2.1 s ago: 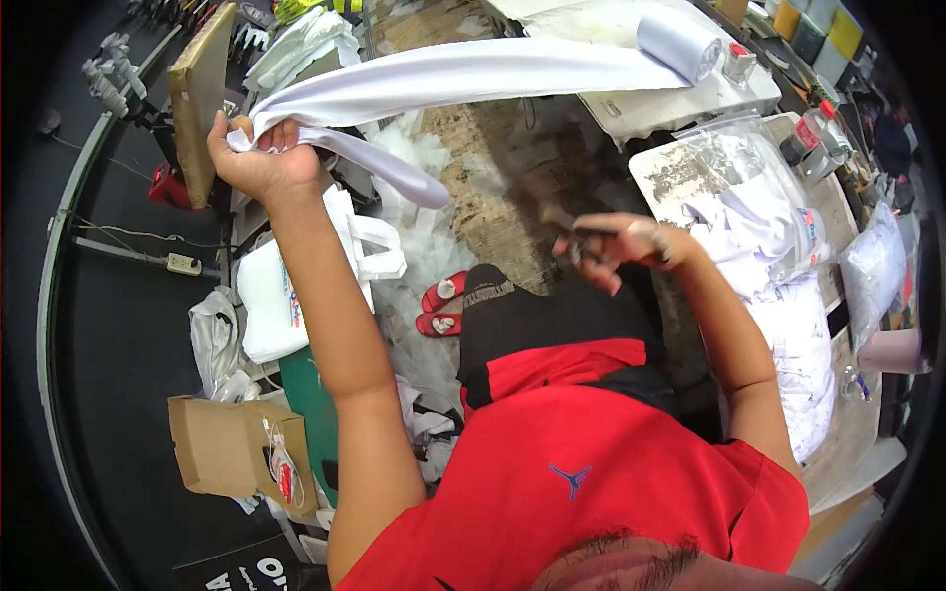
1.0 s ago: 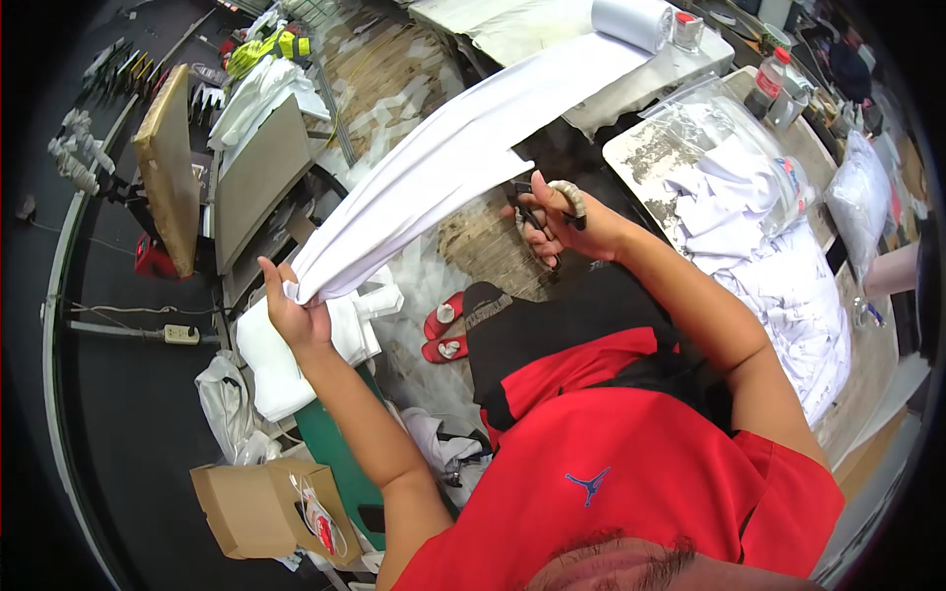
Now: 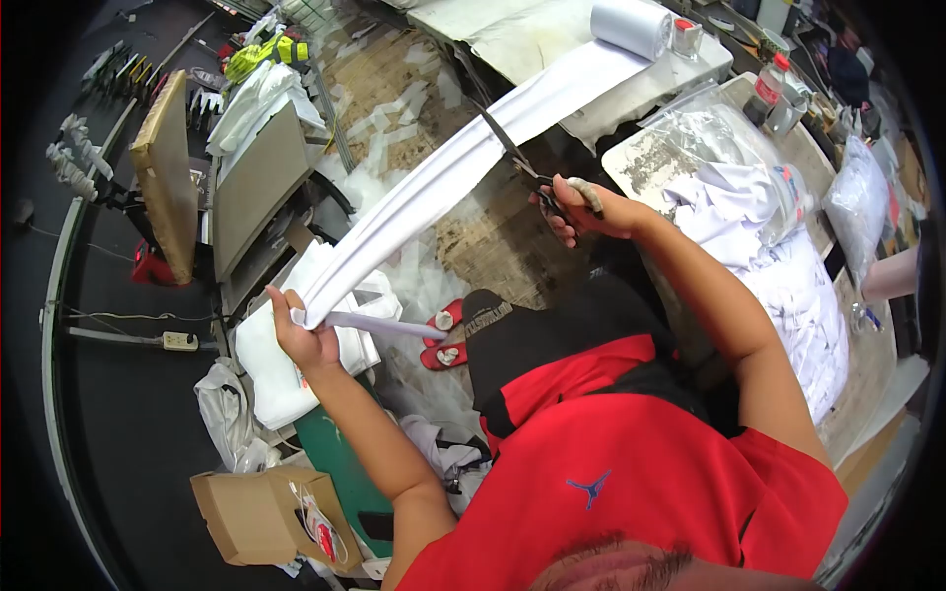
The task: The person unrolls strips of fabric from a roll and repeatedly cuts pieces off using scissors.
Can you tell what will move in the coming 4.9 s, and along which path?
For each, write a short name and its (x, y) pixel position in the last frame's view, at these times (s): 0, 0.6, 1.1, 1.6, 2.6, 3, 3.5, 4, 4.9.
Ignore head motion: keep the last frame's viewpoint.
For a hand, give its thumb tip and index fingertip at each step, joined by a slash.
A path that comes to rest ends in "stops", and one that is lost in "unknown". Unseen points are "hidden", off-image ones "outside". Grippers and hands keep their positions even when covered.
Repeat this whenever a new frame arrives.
large metal scissors: (535, 177) (527, 167) (551, 168) (560, 163) (563, 173) (605, 130) (605, 117) (598, 123) (594, 133)
long white fabric piece: hidden hidden hidden hidden (531, 197) (564, 212) (541, 195) (502, 213) (329, 176)
left hand: (267, 287)/(291, 317) (304, 300)/(313, 332) (427, 226)/(417, 221) (512, 140)/(512, 153) (528, 150)/(531, 132) (575, 175)/(581, 162) (527, 175)/(532, 134) (466, 154)/(485, 161) (230, 114)/(252, 100)
right hand: (552, 172)/(532, 204) (542, 179)/(565, 196) (570, 199)/(556, 195) (583, 192)/(563, 188) (586, 189)/(570, 202) (589, 154)/(591, 146) (599, 157)/(602, 132) (599, 164)/(599, 140) (593, 169)/(594, 143)

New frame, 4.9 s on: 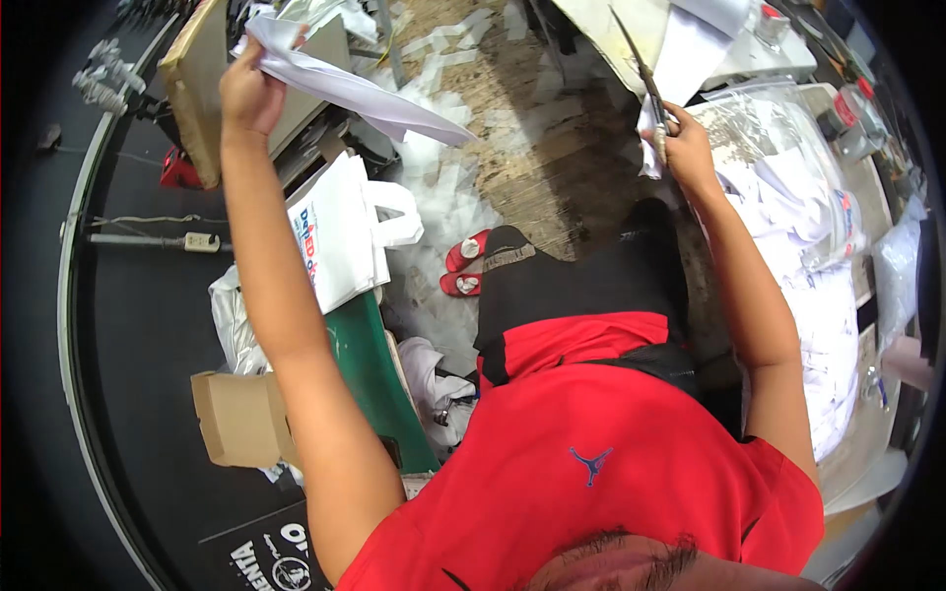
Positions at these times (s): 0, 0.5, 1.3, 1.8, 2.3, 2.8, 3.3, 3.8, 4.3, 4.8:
large metal scissors: (652, 92) (650, 95) (641, 95) (591, 136) (611, 116) (603, 43) (618, 111) (612, 138) (644, 113) (621, 10)
roll of white fabric: (715, 12) (715, 12) (715, 12) (698, 3) (673, 14) outside outside outside outside outside
long white fabric piece: (355, 92) (267, 248) (351, 344) stops
left hand: (252, 30)/(279, 15) (170, 264)/(187, 244) (390, 182)/(419, 188) (579, 119)/(597, 130) (518, 156)/(528, 175) (511, 198)/(520, 215) (485, 224)/(492, 240) (489, 244)/(495, 263) (443, 314)/(441, 321) (442, 325)/(440, 329)
right hand: (643, 129)/(651, 102) (645, 129)/(654, 108) (638, 131)/(649, 104) (601, 187)/(593, 137) (645, 105)/(599, 132) (615, 34)/(596, 58) (626, 99)/(613, 128) (628, 152)/(620, 176) (658, 102)/(633, 128) (615, 4)/(616, 38)

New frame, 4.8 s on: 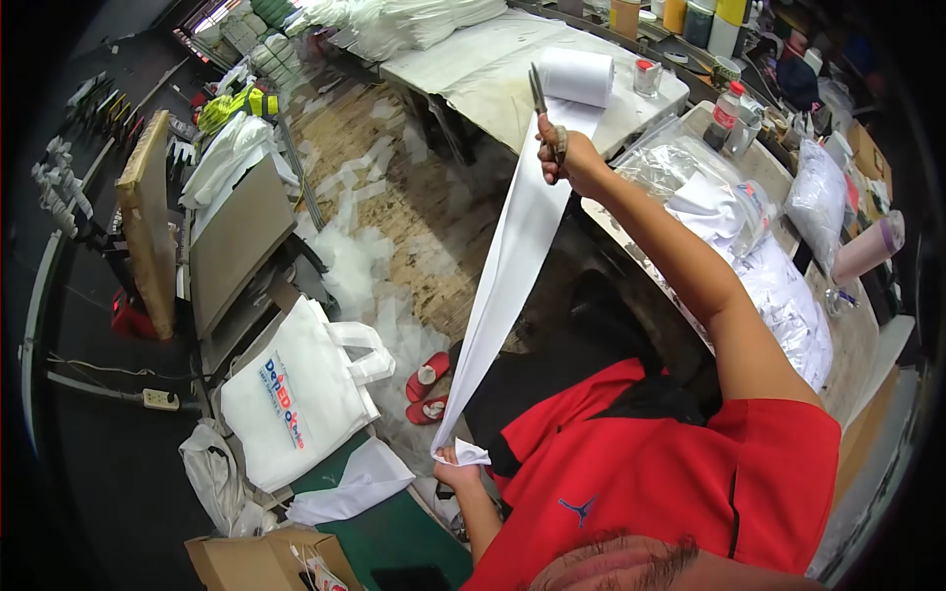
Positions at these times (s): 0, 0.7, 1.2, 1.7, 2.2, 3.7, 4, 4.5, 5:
large metal scissors: (544, 115) (548, 96) (568, 152) (569, 261) (558, 311) (549, 285) (554, 287) (553, 288) (572, 291)
roll of white fabric: (576, 77) (588, 55) (600, 23) (610, 31) hidden (598, 22) stops
left hand: (438, 445)/(438, 450) (449, 448)/(451, 453) (443, 444)/(447, 450) (471, 348)/(472, 346) (449, 290)/(451, 296) (499, 264)/(526, 267) (500, 268)/(528, 281) (496, 259)/(517, 285) (482, 268)/(493, 271)
right hand: (541, 112)/(542, 140) (531, 89)/(544, 116) (561, 155)/(579, 177) (600, 265)/(582, 280) (595, 296)/(574, 333) (586, 291)/(565, 308) (594, 285)/(565, 309) (595, 289)/(585, 323) (594, 280)/(601, 323)

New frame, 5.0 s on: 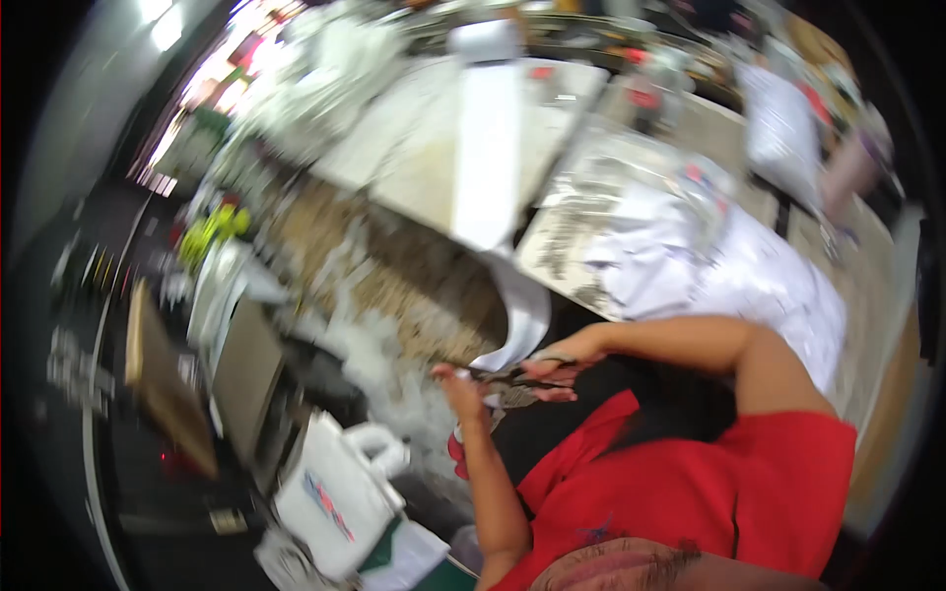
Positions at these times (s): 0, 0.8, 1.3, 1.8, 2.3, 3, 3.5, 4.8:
large metal scissors: (510, 378) (515, 382) (505, 389) (501, 386) (501, 375) (492, 328) (507, 377) (493, 367)
left hand: (439, 363)/(456, 356) (438, 370)/(472, 370) (446, 373)/(483, 385) (449, 373)/(484, 390) (450, 381)/(464, 372) (444, 405)/(465, 407) (416, 392)/(436, 381) (479, 440)/(431, 363)
right hand: (525, 364)/(552, 394) (521, 374)/(553, 397) (523, 373)/(553, 401) (522, 374)/(551, 399) (518, 368)/(541, 390) (515, 329)/(524, 359) (525, 372)/(550, 391) (519, 357)/(537, 383)

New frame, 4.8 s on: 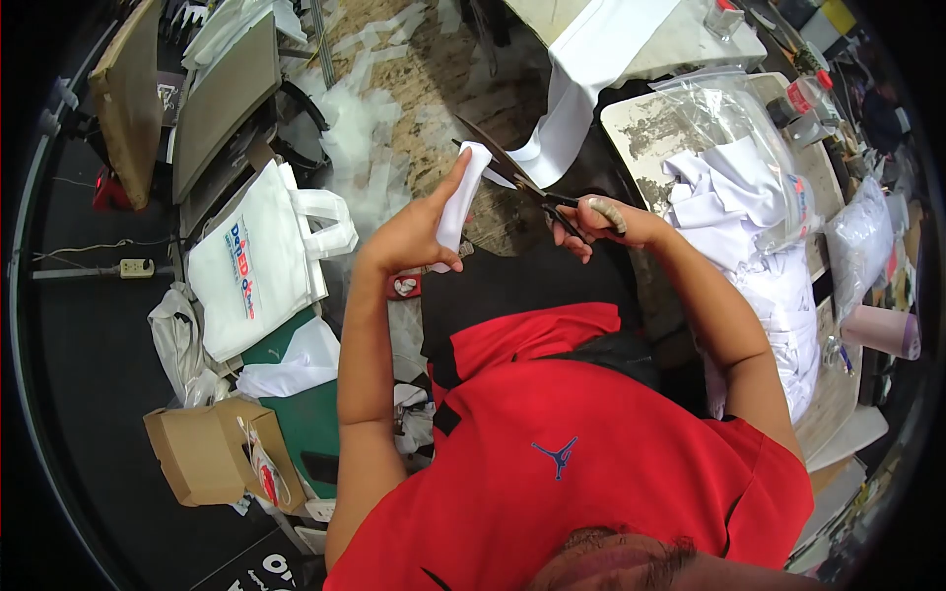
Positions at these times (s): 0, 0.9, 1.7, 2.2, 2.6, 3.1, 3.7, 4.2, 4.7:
large metal scissors: (535, 192) (529, 193) (528, 196) (539, 180) (525, 231) (538, 183) (536, 181) (533, 190) (533, 194)
small bunch of white fabric pieces: hidden hidden (486, 187) (477, 190) (406, 193) (448, 238) (424, 253) (477, 193) (464, 214)
left hand: (462, 264)/(464, 146) (472, 149)/(497, 179) (459, 147)/(486, 161) (420, 148)/(469, 175) (321, 156)/(396, 180) (349, 207)/(446, 240) (390, 196)/(438, 227) (483, 164)/(476, 162) (476, 195)/(476, 163)
right hand: (577, 199)/(565, 240) (594, 207)/(560, 244) (569, 218)/(566, 240) (564, 226)/(575, 232) (573, 226)/(565, 278) (607, 193)/(567, 242) (606, 206)/(569, 234) (596, 213)/(566, 240) (596, 206)/(564, 247)

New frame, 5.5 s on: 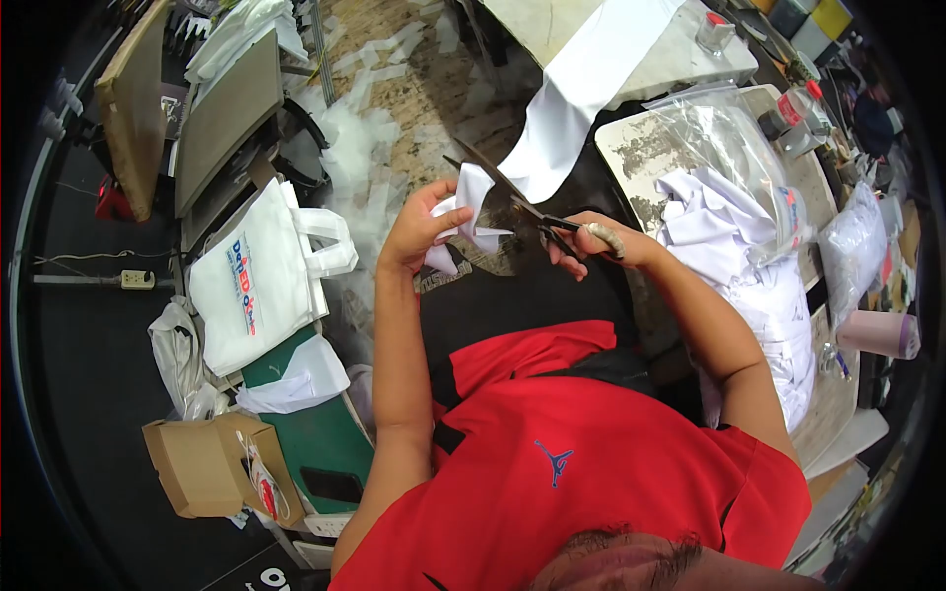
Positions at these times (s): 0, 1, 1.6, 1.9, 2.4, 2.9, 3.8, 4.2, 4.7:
large metal scissors: (529, 210) (526, 252) (525, 254) (528, 236) (530, 219) (535, 215) (575, 180) (571, 170) (599, 253)
small bunch of white fabric pieces: (461, 222) (426, 236) (459, 230) (459, 219) (479, 203) (498, 209) (508, 151) (520, 170) (704, 173)
left hand: (471, 210)/(472, 189) (412, 182)/(428, 169) (468, 209)/(486, 187) (410, 150)/(502, 184) (483, 195)/(488, 162) (498, 185)/(505, 210) (512, 145)/(525, 159) (521, 147)/(537, 170) (713, 140)/(706, 139)
right hand: (586, 230)/(558, 258) (565, 270)/(580, 278) (577, 282)/(573, 277) (599, 258)/(565, 275) (598, 237)/(557, 265) (607, 215)/(555, 267) (611, 205)/(584, 243) (616, 179)/(584, 230) (667, 301)/(627, 303)

